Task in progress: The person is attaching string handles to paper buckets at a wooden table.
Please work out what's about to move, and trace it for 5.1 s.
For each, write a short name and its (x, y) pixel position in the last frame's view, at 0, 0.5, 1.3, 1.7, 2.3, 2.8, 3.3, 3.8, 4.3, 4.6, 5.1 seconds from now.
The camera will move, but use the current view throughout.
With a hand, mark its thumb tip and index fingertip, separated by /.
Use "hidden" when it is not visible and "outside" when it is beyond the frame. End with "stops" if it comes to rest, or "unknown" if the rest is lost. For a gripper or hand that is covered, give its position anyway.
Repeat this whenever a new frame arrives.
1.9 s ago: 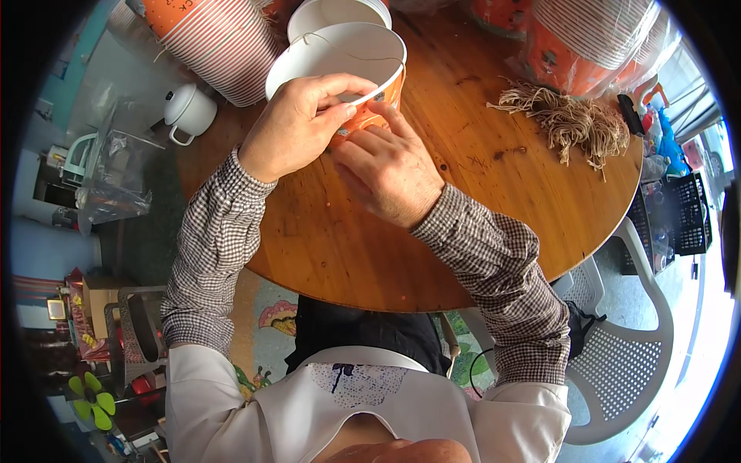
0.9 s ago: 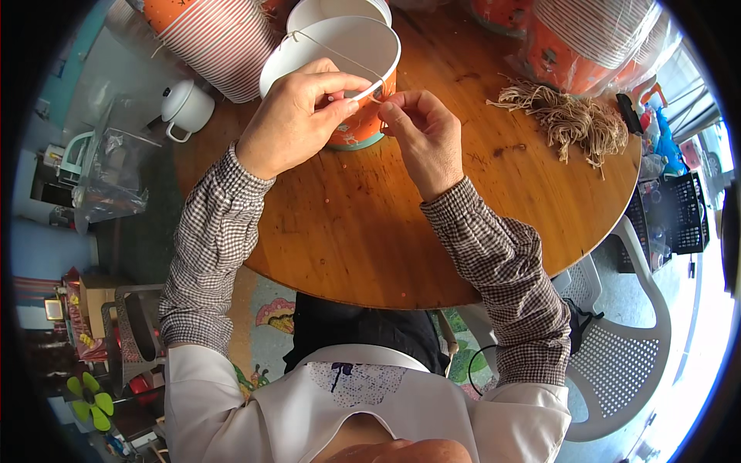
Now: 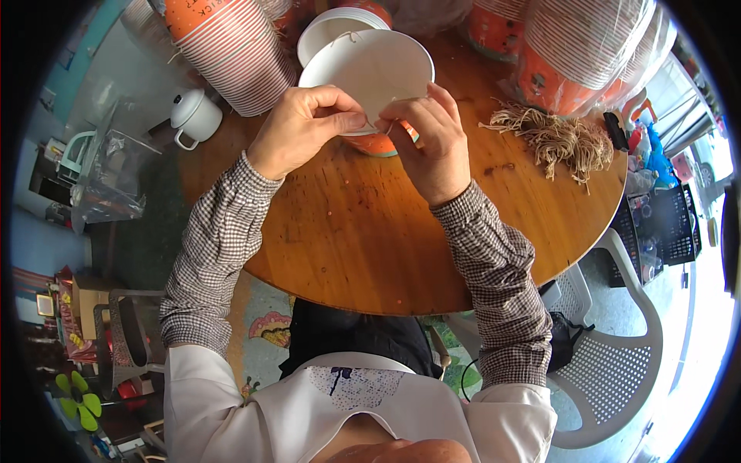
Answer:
orange paper bucket: (367, 88) (351, 102) (358, 94) (367, 81) (353, 78) (353, 81) (343, 100) (353, 101) stops
tan string handle: (375, 120) (376, 121) (377, 97) (367, 86) (372, 83) (353, 79) (339, 93) (331, 87) (334, 86) (336, 89) (327, 85)
left hand: (365, 121)/(366, 119) (348, 137)/(353, 126) (359, 106)/(359, 108) (368, 86)/(372, 88) (355, 98)/(354, 96) (335, 93)/(337, 97) (329, 85)/(334, 85) (328, 84)/(337, 82) (330, 84)/(331, 84) (332, 85)/(333, 82) (313, 78)/(330, 77)
right hand: (390, 123)/(390, 116) (382, 132)/(385, 125) (385, 110)/(385, 87) (404, 63)/(392, 51) (397, 72)/(400, 70) (385, 67)/(384, 59) (336, 101)/(327, 87) (341, 86)/(339, 78) (345, 88)/(345, 77) (346, 83)/(344, 71) (337, 86)/(334, 74)

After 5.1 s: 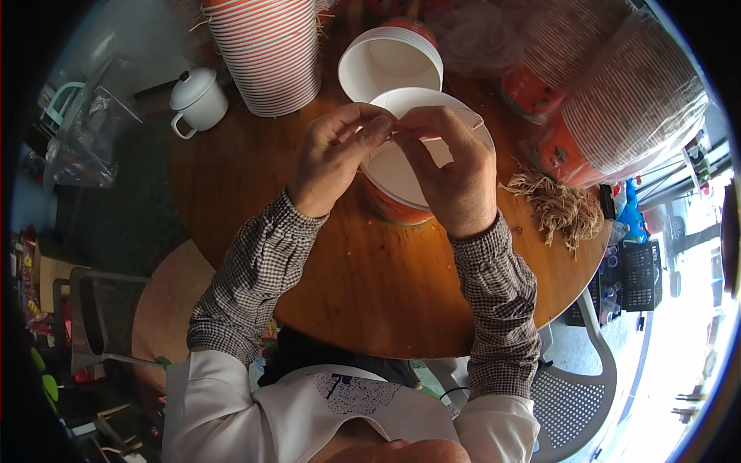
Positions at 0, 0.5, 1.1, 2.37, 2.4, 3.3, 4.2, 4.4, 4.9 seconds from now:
orange paper bucket: (417, 154) (416, 152) (413, 151) (424, 162) (424, 162) (478, 132) (441, 117) (439, 112) outside
tan string handle: (395, 130) (400, 129) (411, 131) (414, 136) (413, 134) (492, 123) (432, 164) (431, 160) hidden
left hand: (384, 117)/(393, 116) (383, 128)/(386, 124) (375, 147)/(371, 142) (403, 141)/(404, 135) (403, 141)/(404, 136) (473, 175)/(480, 141) (394, 150)/(406, 137) (377, 132)/(388, 121) outside
right hand: (407, 135)/(411, 123) (421, 130)/(426, 122) (438, 119)/(445, 119) (419, 144)/(424, 130) (423, 144)/(425, 128) (518, 101)/(519, 96) (469, 189)/(464, 179) (468, 190)/(465, 170) (490, 188)/(490, 168)

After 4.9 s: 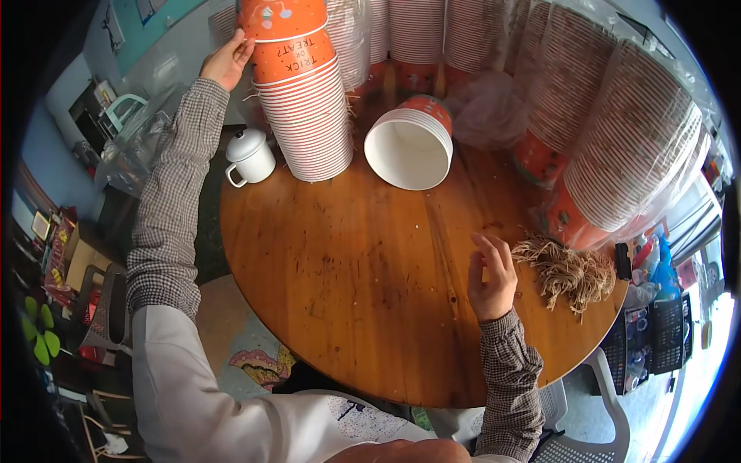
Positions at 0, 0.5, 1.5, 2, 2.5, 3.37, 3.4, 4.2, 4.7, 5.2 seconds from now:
orange paper bucket: (284, 16) (285, 51) (285, 51) (285, 51) (285, 51) (285, 51) (285, 51) hidden hidden hidden
orange paper bucket: (408, 152) (408, 152) (410, 152) (411, 158) (407, 144) (424, 154) (426, 156) (420, 170) stops
tan string handle: hidden hidden hidden hidden hidden (504, 238) (502, 238) (455, 252) (480, 233) (495, 262)
bundle of tan strings: (571, 272) (571, 272) (571, 272) (571, 272) (571, 272) (571, 272) (571, 272) (535, 270) (582, 281) (565, 277)
left hand: (241, 30)/(246, 31) (248, 63)/(246, 66) (372, 154)/(363, 151) (383, 173)/(388, 167) (378, 166)/(381, 169) (408, 187)/(407, 196) (410, 193)/(409, 202) (445, 243)/(444, 243) (416, 211)/(419, 215) (436, 242)/(435, 239)
right hand: (482, 253)/(480, 235) (457, 263)/(453, 247) (446, 167)/(458, 166) (442, 184)/(456, 159) (520, 230)/(525, 226) (494, 252)/(495, 249) (491, 251)/(492, 249) (470, 258)/(474, 252) (551, 263)/(552, 253) (441, 247)/(442, 244)

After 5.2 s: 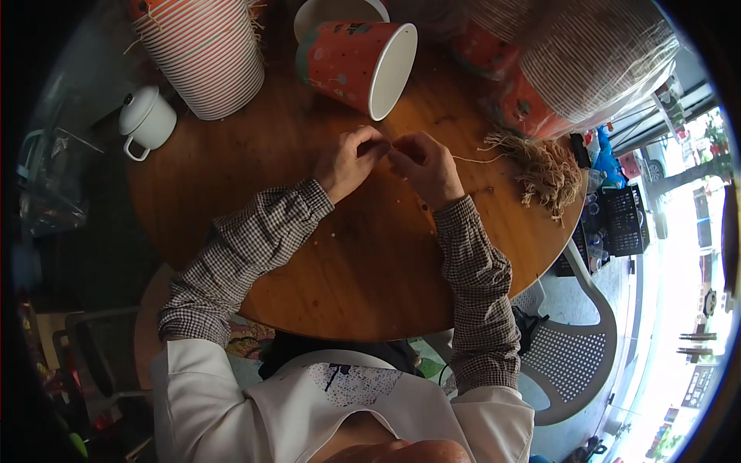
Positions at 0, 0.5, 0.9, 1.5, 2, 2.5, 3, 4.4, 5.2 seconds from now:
orange paper bucket: (358, 67) (358, 67) (302, 75) (336, 82) (347, 80) (311, 66) (311, 66) (311, 66) (352, 92)
tan string handle: (461, 159) (426, 127) (486, 157) (466, 149) (465, 150) (449, 151) (451, 152) (458, 154) (475, 156)
left hand: (389, 147)/(385, 145) (391, 149)/(397, 117) (364, 117)/(346, 104) (368, 137)/(360, 119) (374, 132)/(360, 140) (373, 132)/(373, 155) (376, 139)/(372, 143) (376, 141)/(374, 130) (343, 142)/(338, 131)
right hand: (395, 153)/(394, 148) (429, 134)/(427, 130) (432, 128)/(429, 127) (414, 132)/(410, 130) (410, 139)/(407, 135) (385, 151)/(385, 147) (385, 152)/(391, 146) (394, 147)/(397, 147) (426, 132)/(421, 132)

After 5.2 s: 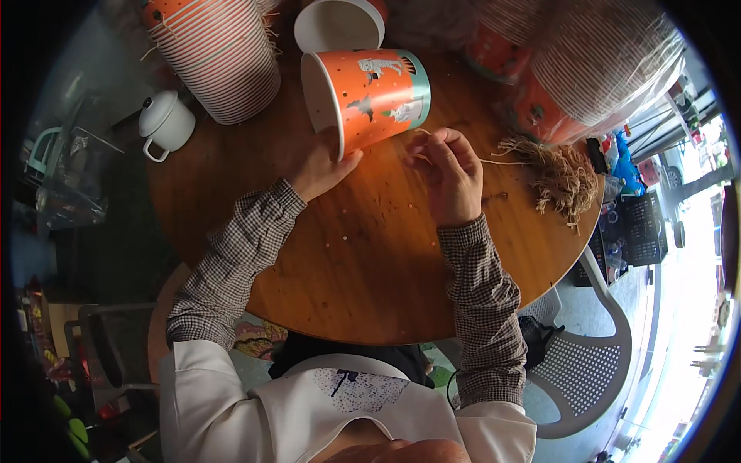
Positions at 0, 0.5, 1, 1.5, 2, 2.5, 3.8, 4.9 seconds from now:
orange paper bucket: (365, 98) (369, 93) (403, 107) (399, 109) (400, 110) (398, 110) (370, 104) (356, 107)
tan string handle: (486, 161) (472, 154) (464, 148) (462, 148) (462, 148) (463, 148) (460, 151) (418, 177)
left hand: (357, 147)/(353, 137) (356, 144)/(353, 141) (377, 160)/(382, 144) (379, 161)/(378, 138) (380, 162)/(378, 138) (376, 167)/(378, 138) (369, 158)/(369, 152) (375, 165)/(380, 160)
right hand: (437, 137)/(432, 137) (421, 147)/(420, 144) (397, 157)/(403, 150) (393, 159)/(400, 151) (396, 159)/(402, 153) (394, 162)/(399, 155) (403, 150)/(404, 142) (394, 158)/(392, 149)

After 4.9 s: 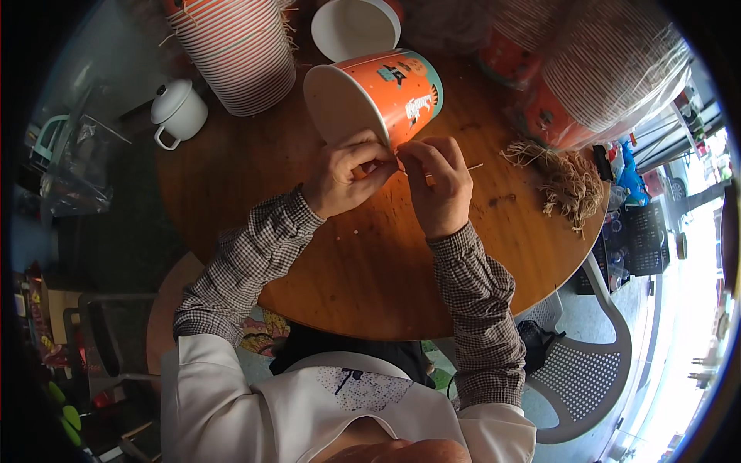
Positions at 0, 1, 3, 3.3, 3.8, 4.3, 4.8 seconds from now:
tan string handle: (431, 174) (429, 172) (401, 188) (398, 186) stops
left hand: (389, 161)/(394, 156) (391, 155)/(390, 156) (397, 161)/(402, 159) (388, 150)/(396, 148) (383, 147)/(389, 142) stops

